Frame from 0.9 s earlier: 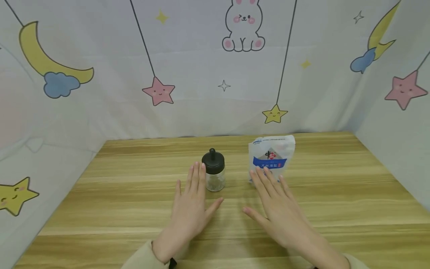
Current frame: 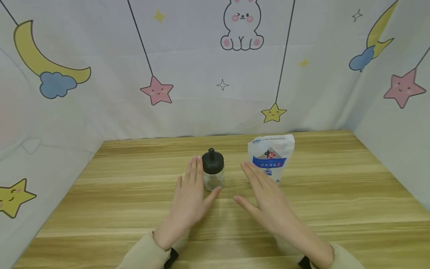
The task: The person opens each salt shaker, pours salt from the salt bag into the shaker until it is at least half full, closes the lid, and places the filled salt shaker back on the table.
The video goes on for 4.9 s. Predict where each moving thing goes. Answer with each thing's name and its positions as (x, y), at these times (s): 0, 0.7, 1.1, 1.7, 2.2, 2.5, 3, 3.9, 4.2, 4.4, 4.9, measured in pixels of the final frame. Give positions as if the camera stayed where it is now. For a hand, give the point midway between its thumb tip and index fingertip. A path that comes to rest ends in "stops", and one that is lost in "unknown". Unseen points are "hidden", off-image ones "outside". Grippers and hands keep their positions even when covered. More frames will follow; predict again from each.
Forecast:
left hand: (206, 172) (205, 168) (207, 166) (209, 167) (210, 167) (211, 167) (212, 166) stops
right hand: (234, 179) (229, 173) (225, 169) (221, 166) (218, 164) (216, 163) (210, 159) (204, 158) stops

